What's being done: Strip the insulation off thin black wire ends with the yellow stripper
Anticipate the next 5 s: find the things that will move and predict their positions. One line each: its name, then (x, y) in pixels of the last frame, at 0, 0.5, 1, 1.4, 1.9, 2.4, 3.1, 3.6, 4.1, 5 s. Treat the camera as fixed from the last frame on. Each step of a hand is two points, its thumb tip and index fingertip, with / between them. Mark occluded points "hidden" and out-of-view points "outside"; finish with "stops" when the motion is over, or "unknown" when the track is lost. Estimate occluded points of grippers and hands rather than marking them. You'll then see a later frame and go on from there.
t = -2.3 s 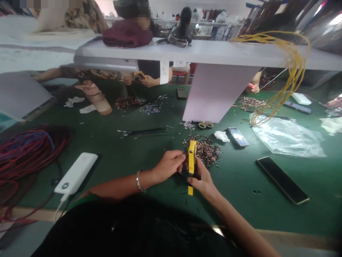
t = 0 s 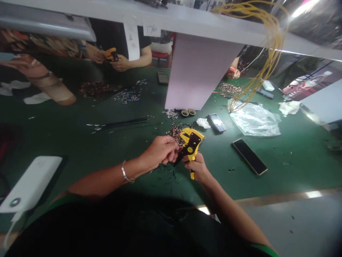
yellow and black wire stripper: (191, 148) (186, 147) (184, 150) (183, 151) (182, 152) (182, 151) (190, 148) stops
left hand: (177, 143)/(177, 150) (179, 149)/(180, 154) (182, 153)/(183, 159) (180, 155)/(184, 159) (178, 157)/(181, 163) (178, 158)/(179, 163) (174, 143)/(175, 146) (175, 147)/(176, 144) (174, 144)/(175, 146) (178, 149)/(179, 149)
right hand: (186, 166)/(179, 155) (184, 162)/(180, 156) (183, 161)/(181, 151) (183, 161)/(182, 154) (184, 162)/(183, 155) (183, 161)/(183, 159) (181, 158)/(181, 153) (183, 159)/(180, 152) (183, 160)/(180, 152) (183, 162)/(178, 155)

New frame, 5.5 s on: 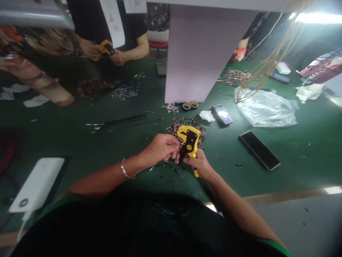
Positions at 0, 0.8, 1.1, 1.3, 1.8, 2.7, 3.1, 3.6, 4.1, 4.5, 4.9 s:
yellow and black wire stripper: (191, 146) (185, 147) (182, 148) (180, 149) (179, 149) (181, 146) (181, 144) (184, 145) (200, 139) (194, 144) (193, 145)
thin black wire: (179, 146) (179, 148) (176, 150) (175, 150) (174, 150) (175, 148) (178, 148) (178, 147) (176, 144) (176, 140) (175, 134)
left hand: (178, 148)/(180, 148) (177, 150)/(180, 150) (177, 151)/(179, 153) (179, 151)/(178, 154) (180, 155)/(178, 155) (181, 152)/(179, 151) (182, 151)/(182, 149) (179, 147)/(178, 148) (177, 143)/(174, 144) (175, 140)/(171, 141) (172, 136)/(174, 138)
right hand: (182, 160)/(179, 153) (181, 159)/(182, 158) (183, 160)/(184, 159) (182, 161)/(182, 157) (182, 162)/(183, 159) (183, 160)/(185, 159) (183, 159)/(184, 158) (184, 159)/(183, 157) (191, 151)/(192, 149) (188, 160)/(182, 151) (190, 164)/(181, 155)

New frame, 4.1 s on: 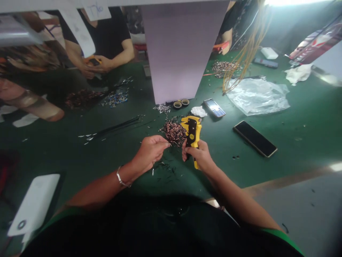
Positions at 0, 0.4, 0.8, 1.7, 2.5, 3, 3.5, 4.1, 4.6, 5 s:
yellow and black wire stripper: (193, 136) (187, 143) (186, 144) (182, 148) (185, 148) (185, 147) (176, 155) (191, 152) (207, 164) (198, 163)
thin black wire: (169, 145) (168, 141) (167, 136) (165, 137) (167, 137) (162, 134) (154, 130) (166, 143) (174, 163) (167, 162)
left hand: (171, 144)/(167, 146) (167, 141)/(164, 143) (164, 137)/(166, 139) (163, 137)/(167, 141) (164, 138)/(167, 140) (161, 135)/(162, 138) (153, 128)/(154, 131) (160, 147)/(168, 144) (167, 169)/(177, 169) (160, 167)/(170, 164)
right hand: (186, 150)/(186, 148) (183, 160)/(177, 151) (185, 163)/(175, 155) (181, 168)/(175, 163) (179, 166)/(177, 162) (180, 165)/(176, 159) (172, 166)/(171, 160) (182, 170)/(179, 156) (192, 184)/(188, 164) (181, 181)/(181, 160)

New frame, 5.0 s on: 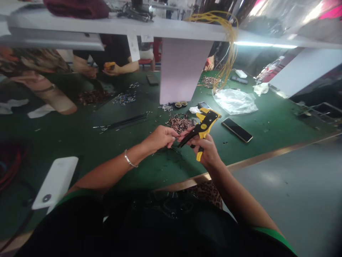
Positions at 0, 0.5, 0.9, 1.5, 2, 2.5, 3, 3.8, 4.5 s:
yellow and black wire stripper: (203, 128) (202, 141) (193, 142) (186, 138) (181, 134) (195, 142) (178, 148) (186, 130) (179, 135)
thin black wire: (178, 136) (170, 132) (168, 131) (168, 129) (166, 128) (166, 127) (155, 116) (162, 126) (163, 127)
left hand: (174, 140)/(180, 139) (170, 133)/(169, 136) (168, 131)/(168, 134) (166, 129)/(165, 132) (166, 128)/(166, 131) (166, 128)/(165, 131) (156, 116)/(155, 118) (161, 127)/(162, 130) (159, 125)/(162, 130)
right hand: (192, 143)/(191, 129) (193, 153)/(192, 144) (183, 151)/(185, 144) unknown

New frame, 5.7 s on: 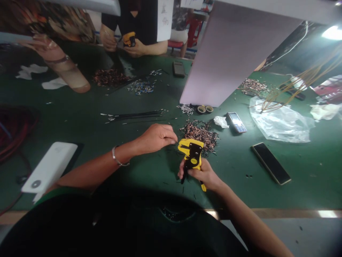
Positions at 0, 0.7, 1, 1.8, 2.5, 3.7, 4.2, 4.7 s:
yellow and black wire stripper: (193, 161) (194, 161) (195, 161) (195, 159) (200, 156) (209, 150) (231, 141) (196, 148)
thin black wire: (177, 141) (179, 143) (178, 140) (177, 140) (178, 138) (185, 152) (178, 140) (175, 137)
left hand: (173, 141)/(177, 145) (175, 142)/(177, 147) (174, 140)/(176, 143) (174, 140)/(176, 143) (173, 139)/(174, 142) (181, 152)/(177, 159) (173, 140)/(174, 146) (170, 136)/(172, 143)
right hand: (186, 171)/(182, 167) (183, 169)/(185, 169) (183, 167)/(186, 167) (183, 167)/(187, 167) (187, 163)/(190, 163) (194, 160)/(196, 154) (212, 147)/(216, 141) (187, 161)/(188, 151)

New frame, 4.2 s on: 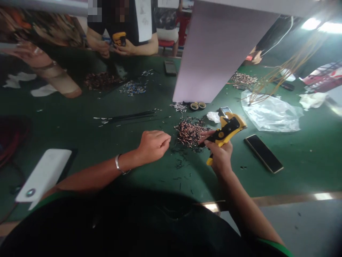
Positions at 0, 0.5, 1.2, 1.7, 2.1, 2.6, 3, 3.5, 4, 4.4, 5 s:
yellow and black wire stripper: (222, 135) (189, 144) (187, 144) (196, 138) (199, 134) stops
thin black wire: (170, 138) (167, 136) (169, 132) (181, 134) (189, 132) (189, 133) (190, 133) (190, 132) (190, 131) (190, 131) (180, 119)
left hand: (166, 138)/(168, 144) (162, 135)/(165, 141) (163, 131)/(164, 138) (174, 131)/(175, 136) (182, 132)/(182, 137) (184, 134)/(184, 141) (185, 135)/(184, 142) (185, 134)/(187, 140) (185, 133)/(187, 140) (185, 132)/(188, 137) (178, 120)/(181, 123)
right hand: (204, 142)/(208, 136) (181, 158)/(182, 148) (181, 163)/(176, 146) (188, 155)/(184, 140) (190, 149)/(189, 141) (187, 148)/(189, 144) (188, 147)/(189, 143) (188, 144)/(188, 141) (186, 143)/(188, 142) (188, 142)/(190, 142) (192, 147)/(189, 137)

